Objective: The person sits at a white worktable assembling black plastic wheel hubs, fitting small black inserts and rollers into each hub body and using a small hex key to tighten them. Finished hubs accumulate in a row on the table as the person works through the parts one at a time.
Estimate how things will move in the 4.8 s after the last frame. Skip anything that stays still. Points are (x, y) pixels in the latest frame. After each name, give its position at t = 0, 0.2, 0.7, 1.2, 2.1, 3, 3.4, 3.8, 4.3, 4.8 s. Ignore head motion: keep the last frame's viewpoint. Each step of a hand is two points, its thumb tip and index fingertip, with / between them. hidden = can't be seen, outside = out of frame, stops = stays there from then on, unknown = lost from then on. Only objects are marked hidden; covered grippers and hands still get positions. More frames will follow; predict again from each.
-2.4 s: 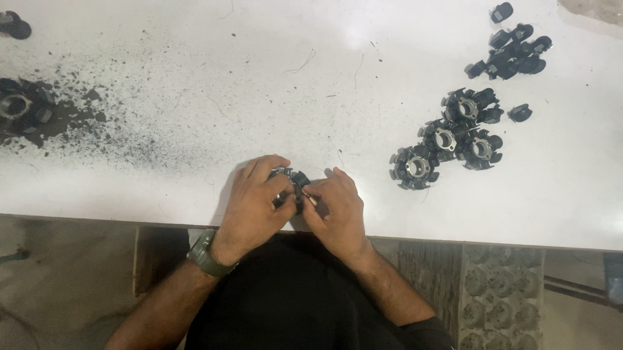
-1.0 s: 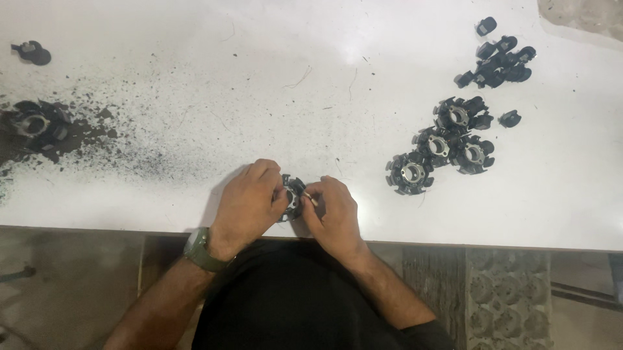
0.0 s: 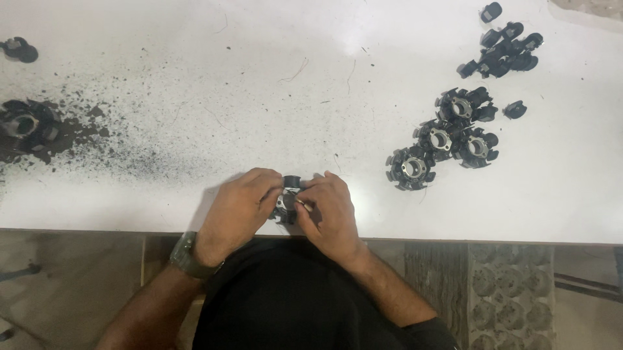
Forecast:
small blade tool with taped handle: (306, 206) (304, 203) (302, 207) (300, 210) (347, 201) (323, 204) (322, 207) (317, 212) stops
black hub with metal ring: (287, 200) (289, 200) (289, 203) (291, 203) (370, 159) stops
black hub with metal ring: (23, 125) (23, 125) (23, 125) (23, 125) (150, 142) (291, 205) (293, 206) (295, 205) stops
left hand: (278, 191)/(280, 183) (276, 193)/(278, 184) (275, 197)/(274, 189) (275, 199)/(273, 195) (187, 162)/(139, 95) (267, 213)/(257, 215) (295, 215)/(293, 197) (294, 202)/(292, 194) (301, 201)/(296, 198) (292, 202)/(287, 201)
right hand: (298, 206)/(301, 196) (296, 203)/(299, 195) (295, 206)/(298, 198) (291, 207)/(292, 200) (342, 201)/(350, 197) (315, 202)/(320, 197) (315, 208)/(319, 197) (311, 212)/(314, 203) stops

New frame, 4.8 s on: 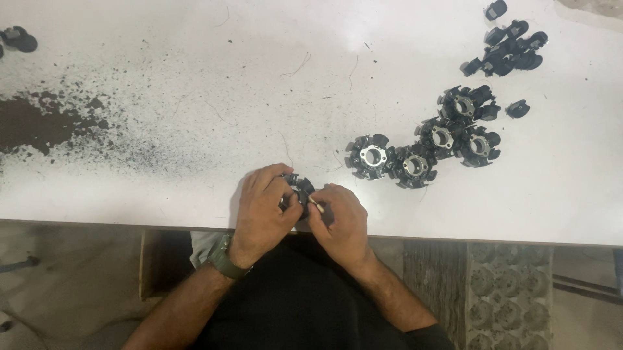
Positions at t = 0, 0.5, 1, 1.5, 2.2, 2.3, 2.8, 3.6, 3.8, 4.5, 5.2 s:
small blade tool with taped handle: (317, 206) (312, 206) (320, 205) (311, 208) (310, 210) (308, 209) (310, 206) (300, 208) (297, 209) (306, 204) (309, 198)
black hub with metal ring: (294, 196) (289, 199) (293, 196) (287, 198) (284, 202) (283, 201) (285, 199) (280, 198) (276, 200) (281, 205) (286, 206)
left hand: (293, 197)/(288, 196) (292, 205)/(289, 201) (294, 194)/(288, 195) (290, 195)/(286, 190) (282, 201)/(279, 197) (281, 200)/(278, 196) (288, 196)/(283, 193) (278, 198)/(274, 196) (277, 199)/(271, 197) (277, 197)/(271, 187) (280, 202)/(281, 193)
right hand: (311, 205)/(316, 196) (305, 206)/(309, 196) (311, 205)/(317, 196) (304, 207)/(308, 198) (304, 208)/(307, 200) (302, 208)/(305, 200) (303, 207)/(306, 197) (294, 207)/(295, 199) (293, 209)/(292, 201) (299, 203)/(302, 196) (302, 201)/(305, 191)

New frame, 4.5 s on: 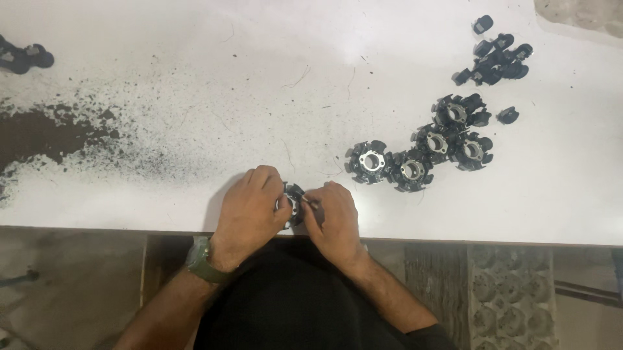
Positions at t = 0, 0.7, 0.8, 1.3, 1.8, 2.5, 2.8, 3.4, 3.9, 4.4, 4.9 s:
small blade tool with taped handle: (311, 203) (311, 199) (310, 204) (305, 210) (301, 211) (302, 209) (351, 194) (360, 195) stops
black hub with metal ring: (371, 161) (371, 161) (371, 161) (371, 161) (371, 161) (371, 161) (371, 161) (386, 163) (459, 150) (424, 145) hidden
black hub with metal ring: (287, 204) (290, 207) (290, 208) (290, 208) (289, 209) (291, 209) (295, 208) (384, 155) (455, 140) (421, 135) (417, 154)
black hub with metal ring: (412, 171) (412, 171) (412, 171) (412, 171) (412, 171) (412, 171) (412, 171) (551, 175) (490, 147) (500, 146) (485, 135)
black hub with metal ring: (436, 144) (436, 144) (436, 144) (436, 144) (436, 144) (436, 144) (436, 144) (436, 144) (448, 155) (415, 152) (468, 172)
black hub with metal ring: (472, 151) (472, 151) (472, 151) (472, 151) (472, 151) (472, 151) (472, 151) (472, 151) (480, 156) (485, 150) (471, 140)
black hub with metal ring: (455, 113) (455, 113) (455, 113) (455, 113) (455, 113) (455, 113) (455, 113) (455, 113) (455, 113) (455, 113) (450, 143)
left hand: (283, 198)/(278, 189) (286, 203)/(287, 195) (285, 198)/(285, 190) (275, 201)/(274, 198) (275, 207)/(273, 202) (279, 207)/(276, 195) (314, 237)/(312, 180) (391, 182)/(404, 137) (463, 164)/(485, 122) (429, 158)/(444, 114) (425, 180)/(444, 129)
right hand: (305, 203)/(307, 196) (307, 201)/(310, 192) (307, 206)/(310, 196) (300, 211)/(301, 201) (294, 212)/(296, 202) (300, 210)/(303, 200) (364, 193)/(378, 183) (518, 172)/(528, 164) (462, 167)/(484, 150) (463, 155)/(487, 139) (455, 155)/(474, 135)

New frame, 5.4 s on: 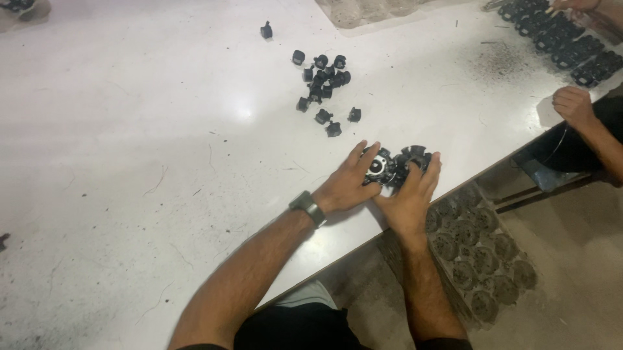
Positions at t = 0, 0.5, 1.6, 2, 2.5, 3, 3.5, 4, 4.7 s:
small blade tool with taped handle: (263, 253) (263, 253) (301, 205) (293, 172) (80, 320) (230, 267) (229, 266) (268, 258) (263, 258)
black hub with metal ring: (376, 166) (401, 114) stops
black hub with metal ring: (415, 162) (433, 116) stops
black hub with metal ring: (390, 173) (389, 128) (392, 123) stops
black hub with metal ring: (411, 172) (432, 124) stops
small black plastic insert: outside outside outside outside outside outside (137, 229) (217, 267) (230, 292)
left hand: (386, 186)/(384, 132) (284, 199)/(282, 165) (72, 157)/(44, 144) (67, 162)/(57, 150) outside outside (135, 231)/(127, 212) (199, 291)/(203, 245) (230, 308)/(216, 288)
right hand: (369, 187)/(413, 157) (382, 133)/(437, 113) (301, 212)/(299, 201) (279, 169)/(283, 159) (58, 341)/(44, 325) (221, 272)/(218, 271) (225, 269)/(224, 268) (269, 264)/(273, 252) (270, 264)/(263, 264)

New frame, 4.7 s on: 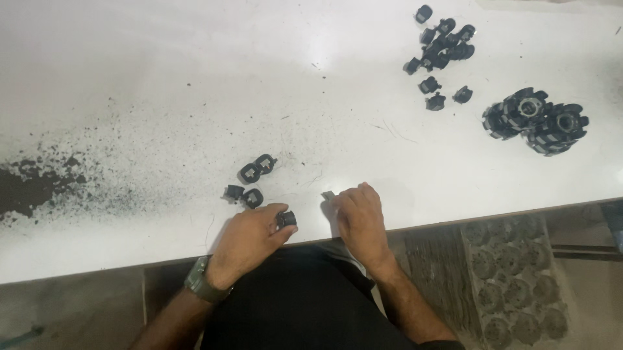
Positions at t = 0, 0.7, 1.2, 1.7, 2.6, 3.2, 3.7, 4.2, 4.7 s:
small blade tool with taped handle: (332, 199) (299, 200) (292, 235) (290, 232) (282, 231) (289, 221) (291, 202) (294, 204) (291, 240)
small black plastic insert: (286, 220) (280, 216) (278, 216) (277, 213) (273, 212) (275, 213) (279, 215) stops
left hand: (295, 230)/(285, 209) (272, 229)/(270, 219) (271, 228)/(269, 224) (269, 224)/(266, 225) (266, 223)/(264, 217) (262, 222)/(256, 208) (267, 223)/(267, 214) (271, 223)/(269, 218) (271, 227)/(265, 225)
right hand: (339, 207)/(333, 205) (281, 230)/(289, 209) (290, 235)/(291, 227) (287, 232)/(286, 224) (283, 233)/(282, 232) (290, 228)/(283, 223) (285, 229)/(286, 209) (286, 233)/(287, 212) (286, 239)/(287, 228)

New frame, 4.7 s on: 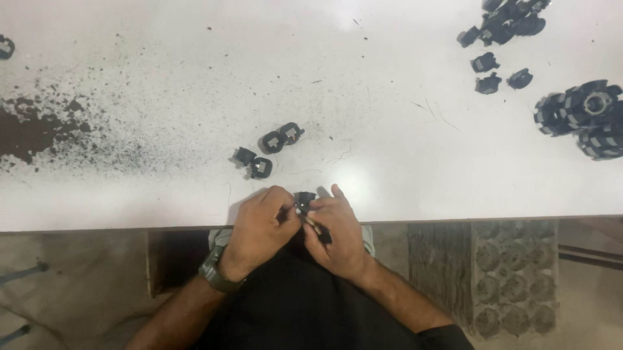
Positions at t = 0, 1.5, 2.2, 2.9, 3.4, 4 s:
small blade tool with taped handle: (314, 227) (314, 180) (326, 188) (312, 224) (311, 224) (303, 222)
small black plastic insert: (305, 201) (413, 118) stops
small black plastic insert: (261, 167) (292, 197) (302, 199) (299, 200) stops
left hand: (293, 209)/(288, 207) (302, 191)/(285, 198) (291, 215)/(292, 200) (291, 212)/(289, 203) (295, 214)/(292, 208) (287, 211)/(285, 204)
right hand: (309, 224)/(313, 215) (295, 219)/(303, 192) (312, 214)/(314, 195) (308, 223)/(308, 214) (305, 222)/(305, 216) (302, 224)/(302, 222)

